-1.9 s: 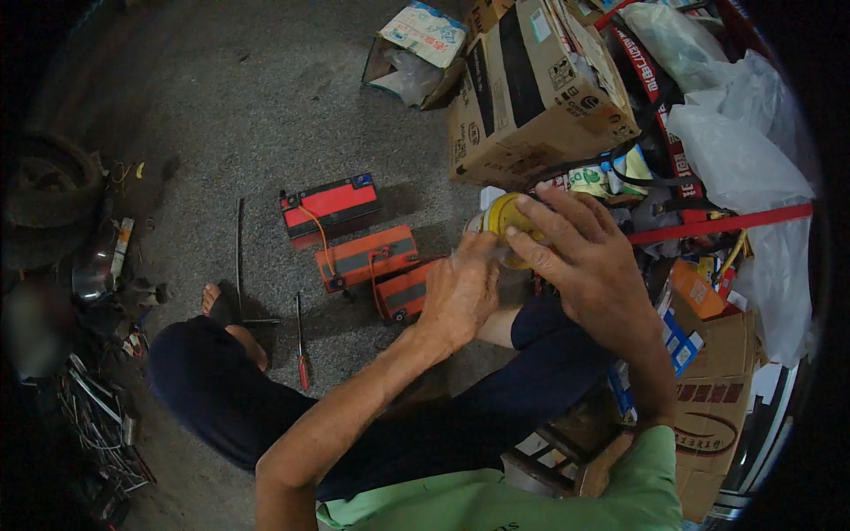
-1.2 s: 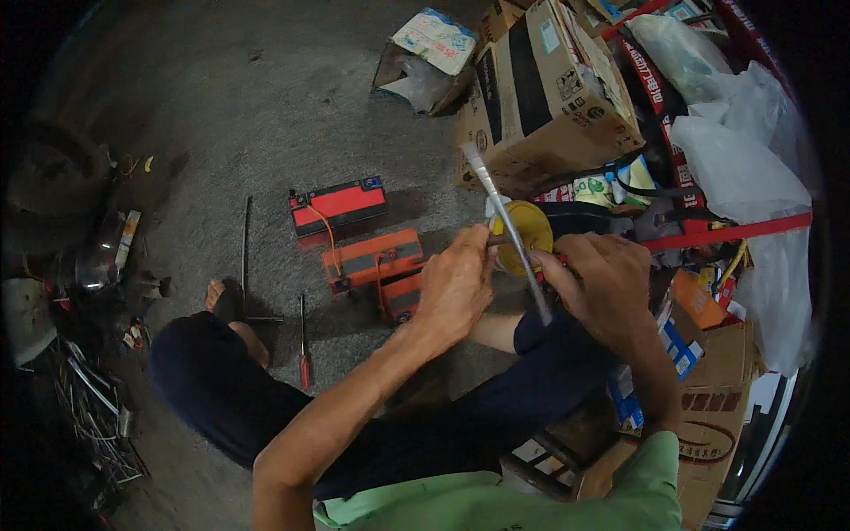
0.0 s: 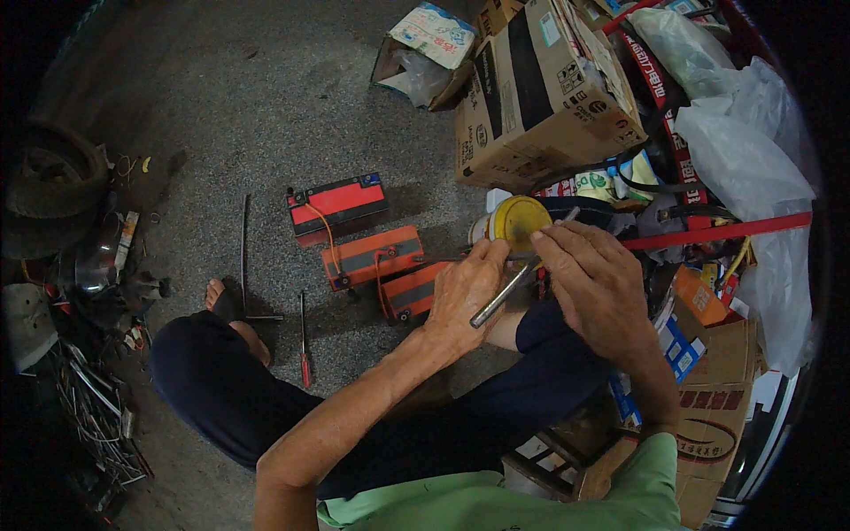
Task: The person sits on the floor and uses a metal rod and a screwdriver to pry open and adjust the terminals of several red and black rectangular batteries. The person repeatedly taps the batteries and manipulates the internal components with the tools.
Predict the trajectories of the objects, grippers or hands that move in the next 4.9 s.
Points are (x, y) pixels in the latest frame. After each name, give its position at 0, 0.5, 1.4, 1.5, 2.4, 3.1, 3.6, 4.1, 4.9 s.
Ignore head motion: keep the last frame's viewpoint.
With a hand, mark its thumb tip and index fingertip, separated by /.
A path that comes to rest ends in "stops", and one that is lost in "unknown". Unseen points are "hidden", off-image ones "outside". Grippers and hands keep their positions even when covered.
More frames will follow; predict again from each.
metal T-handle socket wrench: (527, 267) (527, 249) (517, 252) (515, 242) (489, 264) (484, 266) (495, 244) (471, 239) (515, 222)
red battery cable with terminal caps: (380, 288) (380, 288) (380, 288) (380, 288) hidden hidden hidden hidden (378, 271)
left hand: (498, 275)/(500, 260) (493, 270)/(493, 257) (480, 283)/(488, 261) (480, 285)/(488, 262) (475, 282)/(474, 267) (497, 255)/(495, 256) (480, 245)/(472, 239) (449, 269)/(445, 258) (369, 297)/(361, 299)
right hand: (556, 272)/(543, 237) (542, 245)/(548, 234) (533, 261)/(544, 246) (541, 270)/(539, 246) (505, 267)/(501, 232) (519, 272)/(523, 243) (486, 261)/(495, 259) (467, 254)/(465, 276) (495, 219)/(501, 261)

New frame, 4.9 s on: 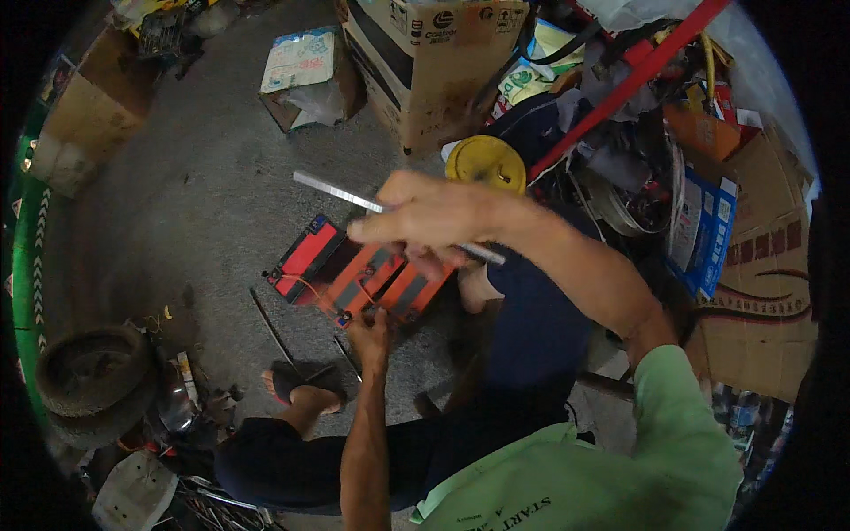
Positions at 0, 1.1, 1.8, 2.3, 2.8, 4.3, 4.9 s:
metal T-handle socket wrench: (388, 212) (413, 193) (391, 223) (392, 232) (387, 226) (399, 271) (397, 256)
red battery cable with terminal caps: (367, 292) (368, 293) (354, 274) (362, 282) (373, 282) (368, 297) (362, 299)
left hand: (381, 313)/(377, 317) (398, 315)/(397, 308) (324, 289)/(327, 270) (347, 261)/(353, 268) (357, 276)/(366, 277) (352, 350)/(350, 359) (319, 344)/(322, 345)
right hand: (356, 230)/(404, 251) (382, 221)/(406, 230) (382, 267)/(385, 245) (378, 294)/(382, 262) (382, 267)/(390, 256) (412, 288)/(402, 278) (401, 275)/(394, 265)

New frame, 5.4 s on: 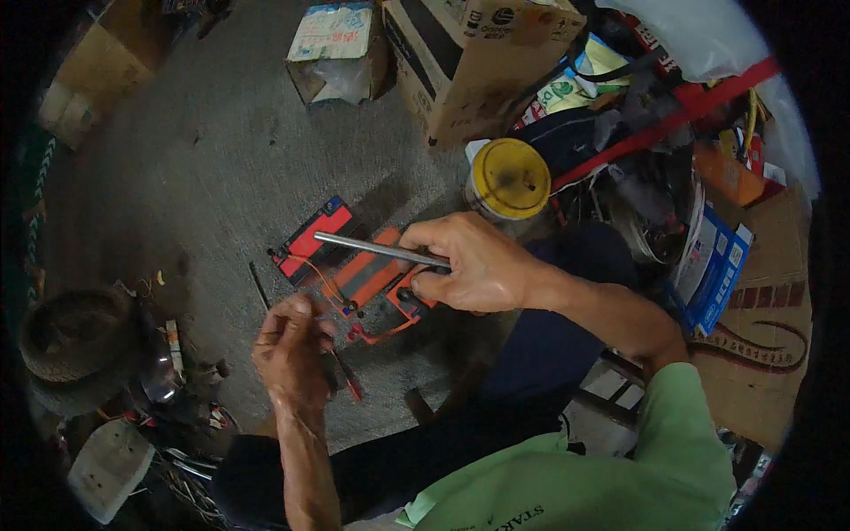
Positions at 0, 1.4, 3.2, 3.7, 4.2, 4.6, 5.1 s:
metal T-handle socket wrench: (414, 256) (401, 243) (405, 248) (396, 252) (400, 201) (353, 116) (335, 116)
red battery cable with terminal caps: (390, 331) (384, 306) (399, 307) (392, 307) (303, 287) (247, 384) (271, 400)
left hand: (296, 300)/(303, 300) (357, 291)/(362, 290) (368, 297)/(385, 297) (369, 304)/(378, 305) (288, 290)/(292, 286) (327, 328)/(329, 320) (354, 345)/(351, 341)
right hand: (420, 279)/(406, 265) (390, 281)/(375, 258) (395, 273)/(381, 262) (389, 297)/(380, 262) (387, 226)/(395, 219) (339, 134)/(360, 151) (318, 129)/(332, 136)

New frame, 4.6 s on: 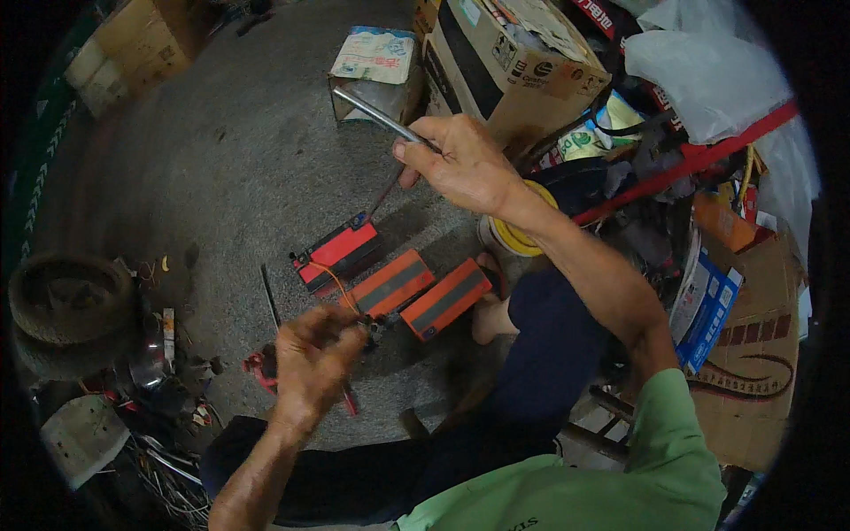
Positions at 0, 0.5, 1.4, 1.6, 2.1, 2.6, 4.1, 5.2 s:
metal T-handle socket wrench: (412, 138) (391, 136) (434, 133) (434, 130) (425, 134) (401, 143) (338, 120) (313, 163)
red battery cable with terminal caps: (267, 377) (286, 396) (318, 417) (325, 418) (328, 417) (331, 415) (335, 403) (267, 276)
left hand: (358, 331)/(359, 324) (379, 351)/(375, 347) (419, 387)/(421, 372) (424, 392)/(425, 376) (425, 394)/(428, 379) (430, 399)/(431, 378) (437, 400)/(438, 376) (334, 216)/(332, 193)
right hand: (398, 152)/(411, 171) (374, 144)/(383, 154) (425, 124)/(426, 138) (424, 121)/(425, 134) (413, 126)/(413, 138) (386, 149)/(392, 152) (335, 136)/(328, 112) (310, 178)/(301, 163)

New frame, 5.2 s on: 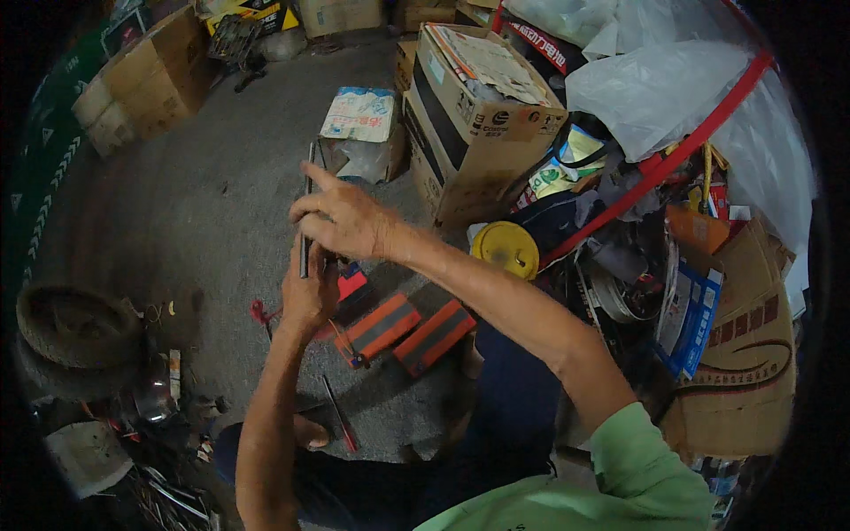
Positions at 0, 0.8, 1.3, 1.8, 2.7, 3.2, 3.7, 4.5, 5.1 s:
metal T-handle socket wrench: (307, 219) (310, 200) (306, 217) (312, 222) (293, 185) (315, 215) (328, 209) (301, 216) (302, 203)
red battery cable with terminal caps: (270, 316) (285, 284) (273, 297) (280, 297) (284, 282) stops
left hand: (327, 265)/(325, 245) (346, 238)/(344, 217) (331, 249)/(328, 235) (340, 249)/(338, 222) (341, 231)/(337, 215) (336, 236)/(343, 211) (334, 230)/(341, 221) (329, 227)/(328, 213) (338, 228)/(340, 221)
right hand: (304, 232)/(297, 219) (330, 210)/(313, 199) (314, 236)/(317, 227) (322, 216)/(326, 206) (283, 219)/(298, 208) (309, 170)/(334, 174) (284, 228)/(311, 216) (307, 203)/(325, 195) (339, 147)/(327, 141)

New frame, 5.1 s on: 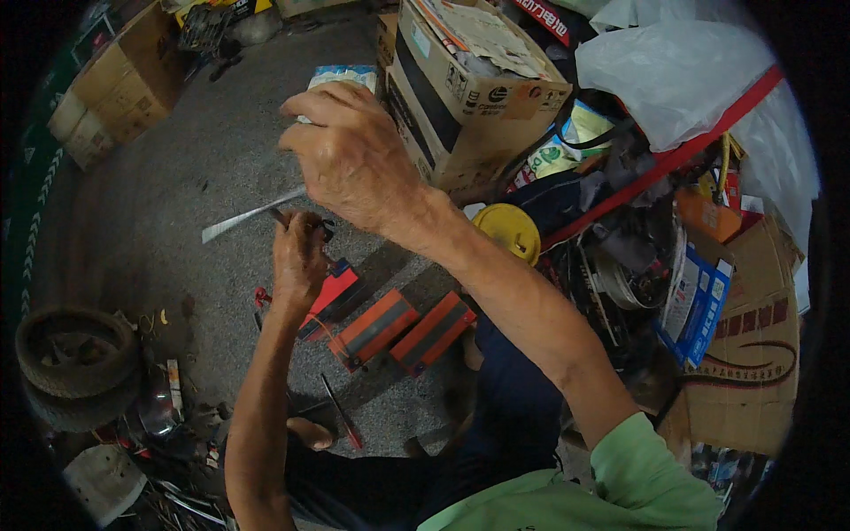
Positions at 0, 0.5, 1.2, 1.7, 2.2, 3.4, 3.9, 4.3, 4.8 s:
metal T-handle socket wrench: (276, 206) (265, 218) (203, 240) (173, 299) (194, 297) (344, 265) (419, 159) (434, 218) (427, 232)
red battery cable with terminal caps: (266, 300) (266, 307) (269, 239) (239, 302) (249, 310) (295, 339) (315, 327) (325, 335) (314, 323)
left hand: (318, 230)/(319, 221) (307, 229)/(302, 220) (255, 233)/(253, 229) (227, 298)/(228, 288) (243, 315)/(239, 301) (363, 324)/(369, 299) (312, 290)/(312, 281) (299, 277)/(297, 270) (291, 286)/(291, 278)
right hand: (304, 149)/(288, 143) (356, 254)/(354, 245) (342, 264)/(345, 260) (369, 352)/(370, 348) (374, 337)/(370, 327) (335, 294)/(349, 296) (422, 181)/(424, 189) (438, 215)/(433, 216) (435, 230)/(426, 227)

